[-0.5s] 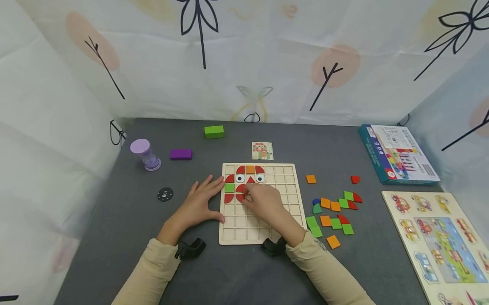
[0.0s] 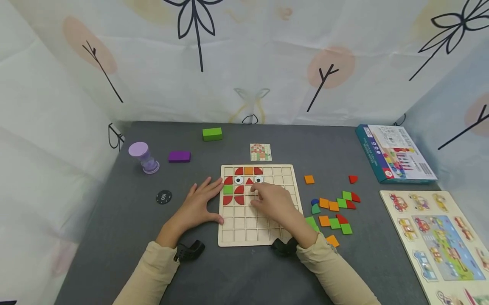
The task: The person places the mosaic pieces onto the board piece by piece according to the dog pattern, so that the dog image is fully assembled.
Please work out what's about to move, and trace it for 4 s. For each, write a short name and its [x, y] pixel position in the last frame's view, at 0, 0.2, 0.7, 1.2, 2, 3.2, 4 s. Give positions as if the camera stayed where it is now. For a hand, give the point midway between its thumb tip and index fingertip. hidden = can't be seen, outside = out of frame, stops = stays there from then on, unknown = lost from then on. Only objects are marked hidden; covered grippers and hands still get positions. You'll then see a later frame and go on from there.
red quarter-circle tile: [353, 179] [353, 179] [353, 180] [353, 178] [314, 173] [259, 190] [258, 190]
right hand: [249, 197] [279, 186] [351, 181] [349, 183] [309, 177] [260, 190] [346, 204]

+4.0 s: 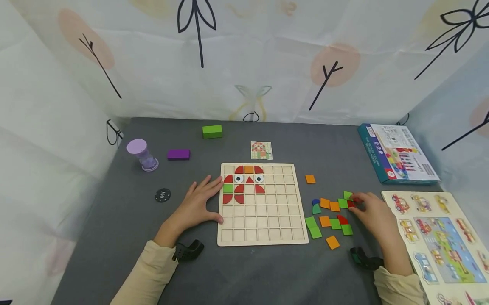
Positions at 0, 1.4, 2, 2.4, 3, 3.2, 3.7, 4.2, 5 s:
red quarter-circle tile: [351, 204] [349, 213] [315, 201] [262, 200] stops
orange square tile: [310, 179] [310, 179] [310, 179] [310, 179] [310, 179] [310, 179] [309, 179] [275, 185] [250, 199]
right hand: [347, 205] [344, 215] [308, 205] [259, 201] [256, 199] [274, 189] [304, 179] [270, 188] [247, 203]

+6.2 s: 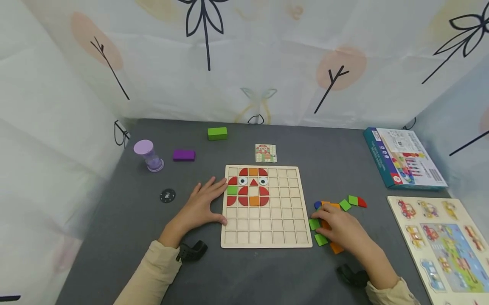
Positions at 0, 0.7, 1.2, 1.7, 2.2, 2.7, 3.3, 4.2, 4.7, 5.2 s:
light green square tile: [315, 224] [255, 216] stops
light green square tile: [321, 239] [321, 239] [321, 239] [321, 239] [321, 238] [312, 233] [254, 225] stops
light green square tile: [338, 229] [338, 229] [338, 229] [338, 229] [338, 229] [338, 229] [338, 229] [338, 229] [339, 226] [269, 236]
right hand: [310, 227] [252, 218] [249, 215] [250, 215] [309, 241] [303, 237] [249, 227] [328, 224] [331, 230] [265, 238]

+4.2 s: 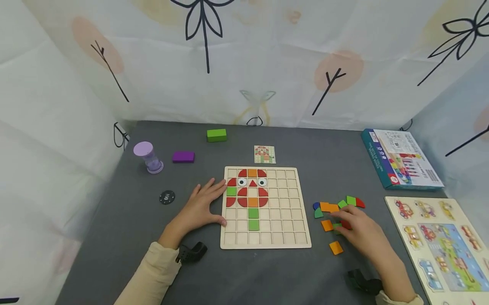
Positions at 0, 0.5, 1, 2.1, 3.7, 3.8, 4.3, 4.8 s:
light green square tile: [338, 226] [337, 225] [268, 236] [255, 237] stops
orange square tile: [325, 207] [325, 207] [325, 207] [325, 207] [267, 213] stops
right hand: [327, 225] [330, 230] [264, 239] [281, 223] [258, 217] [258, 217] [273, 211] [328, 211]

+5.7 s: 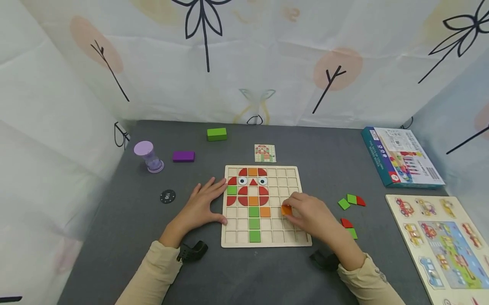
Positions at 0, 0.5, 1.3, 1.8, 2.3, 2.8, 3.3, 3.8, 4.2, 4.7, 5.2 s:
orange square tile: [287, 210] [266, 223] stops
orange square tile: [327, 224] [327, 224] [327, 223] [312, 216] [278, 210] stops
orange square tile: [337, 246] [337, 246] [337, 246] [337, 246] [336, 245] [336, 245] [336, 245] [336, 245] [316, 231] [283, 222] [278, 223]
right hand: [281, 214] [258, 227] [321, 227] [306, 221] [272, 214] [276, 214] [330, 240] [328, 248] [309, 235] [276, 224] [271, 225]

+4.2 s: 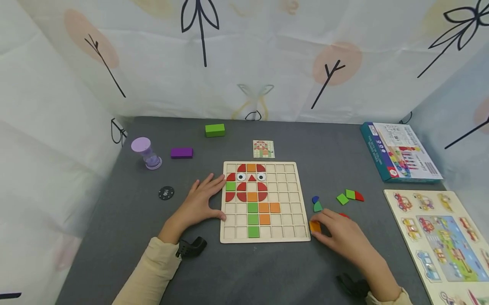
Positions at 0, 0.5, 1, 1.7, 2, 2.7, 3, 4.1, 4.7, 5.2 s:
orange square tile: [315, 226] [282, 217] [277, 219] stops
dark green quarter-circle tile: [317, 207] [317, 207] [317, 207] [317, 206] [317, 206] [313, 205] [294, 205] [285, 208] stops
right hand: [307, 231] [275, 220] [270, 221] [286, 213] [315, 206] [305, 209] [287, 208] [303, 201] [334, 199] [331, 202]

